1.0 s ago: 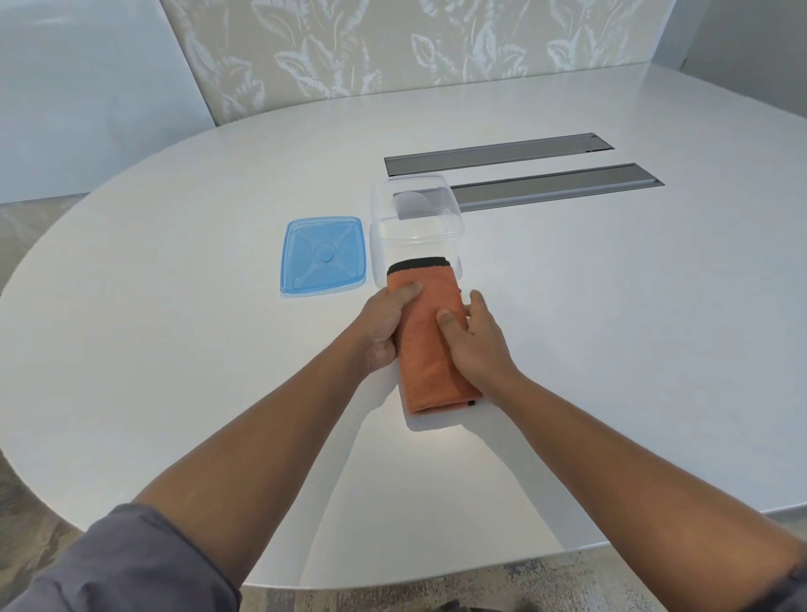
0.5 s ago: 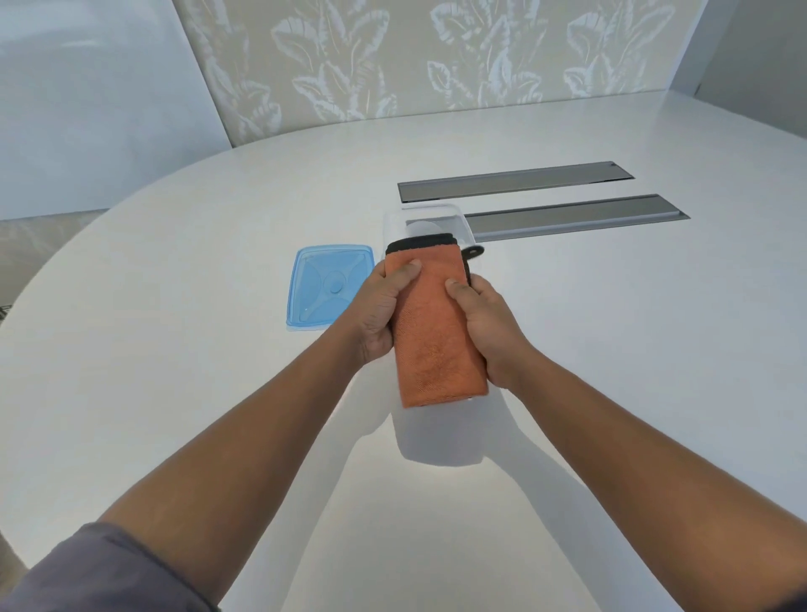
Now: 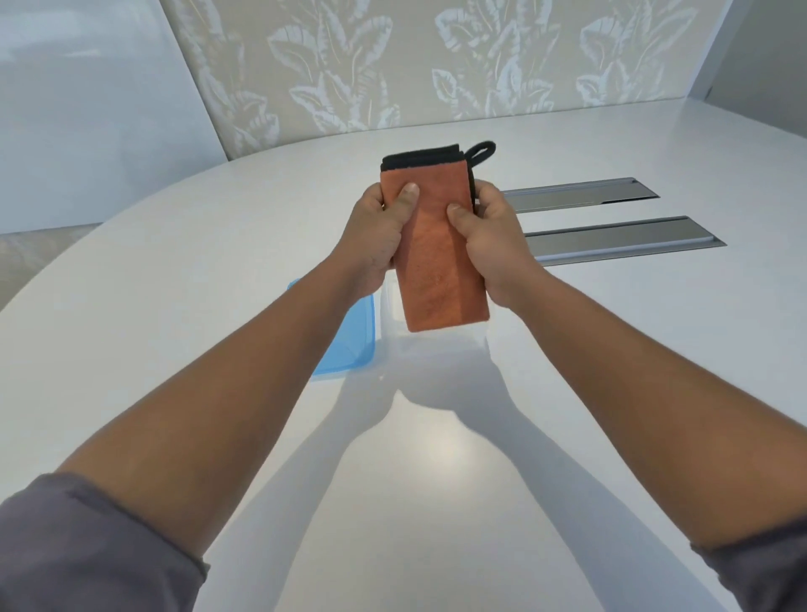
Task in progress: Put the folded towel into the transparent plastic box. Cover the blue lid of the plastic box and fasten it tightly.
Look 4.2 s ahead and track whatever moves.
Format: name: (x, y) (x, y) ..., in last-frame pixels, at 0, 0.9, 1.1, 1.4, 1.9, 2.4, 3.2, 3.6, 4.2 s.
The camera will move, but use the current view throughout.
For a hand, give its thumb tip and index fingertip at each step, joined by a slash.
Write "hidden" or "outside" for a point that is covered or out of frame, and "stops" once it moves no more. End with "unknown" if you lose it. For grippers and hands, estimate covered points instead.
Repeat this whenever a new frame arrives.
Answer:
folded orange towel with black trim: (434, 240) (433, 275) (435, 279) (434, 286) (434, 295) (434, 299) stops
blue plastic lid: (347, 332) (347, 332) (347, 332) (347, 332) (347, 332) (347, 332) (347, 332) (347, 332) (324, 320)
left hand: (414, 186)/(414, 194) (419, 256)/(399, 233) (423, 273)/(401, 207) (425, 292)/(424, 235) (445, 302)/(440, 259) (450, 315)/(441, 269) (419, 273)/(426, 277) (364, 304)/(358, 306) (379, 321)/(362, 318)
right hand: (452, 210)/(448, 192) (449, 254)/(461, 251) (452, 270)/(463, 247) (451, 281)/(451, 262) (449, 278)/(446, 274) (450, 298)/(454, 297) (454, 293)/(451, 298) (444, 289)/(442, 276) (452, 282)/(453, 237)

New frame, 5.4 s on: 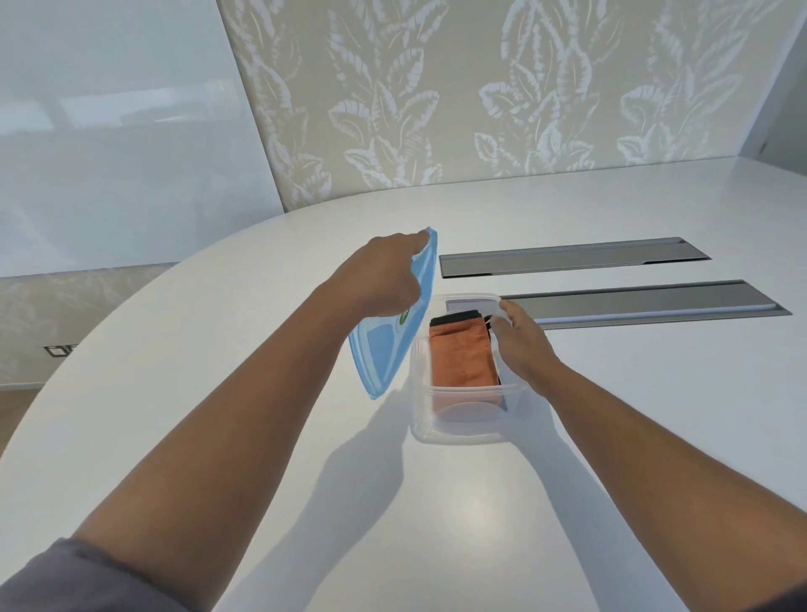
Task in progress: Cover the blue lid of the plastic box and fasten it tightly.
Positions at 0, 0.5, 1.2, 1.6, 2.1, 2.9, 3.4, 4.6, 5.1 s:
blue plastic lid: (395, 315) (435, 301) (467, 335) (464, 342) (462, 342) (464, 344) (464, 343) (462, 344) (454, 350)
transparent plastic box: (465, 372) (465, 372) (465, 372) (465, 372) (462, 376) (464, 376) (464, 375) (461, 379) (454, 397)
left hand: (399, 271)/(422, 225) (407, 271)/(406, 237) (425, 317)/(434, 303) (420, 315)/(423, 309) (414, 285)/(420, 304) (410, 293)/(414, 309) (410, 293)/(413, 307) (428, 311)/(423, 319) (406, 347)/(424, 343)
right hand: (497, 315)/(500, 300) (487, 286)/(470, 300) (493, 304)/(488, 305) (487, 308)/(484, 313) (478, 318)/(496, 291) (476, 302)/(490, 284) (490, 282)/(493, 310) (493, 318)/(507, 324) (494, 353)/(482, 342)

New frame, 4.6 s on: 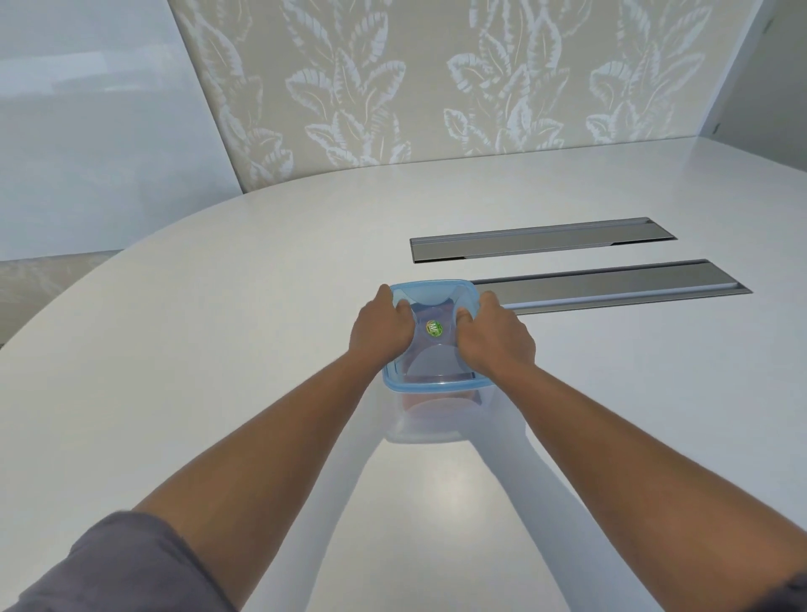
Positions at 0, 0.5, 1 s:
folded orange towel with black trim: (436, 355) (428, 362) (409, 390)
blue plastic lid: (436, 334) (428, 340) (408, 365)
transparent plastic box: (436, 377) (430, 384) (411, 414)
left hand: (399, 300)/(394, 309) (376, 340)/(396, 335) (357, 367)/(377, 366)
right hand: (467, 306)/(482, 312) (469, 343)/(457, 332) (455, 369)/(441, 364)

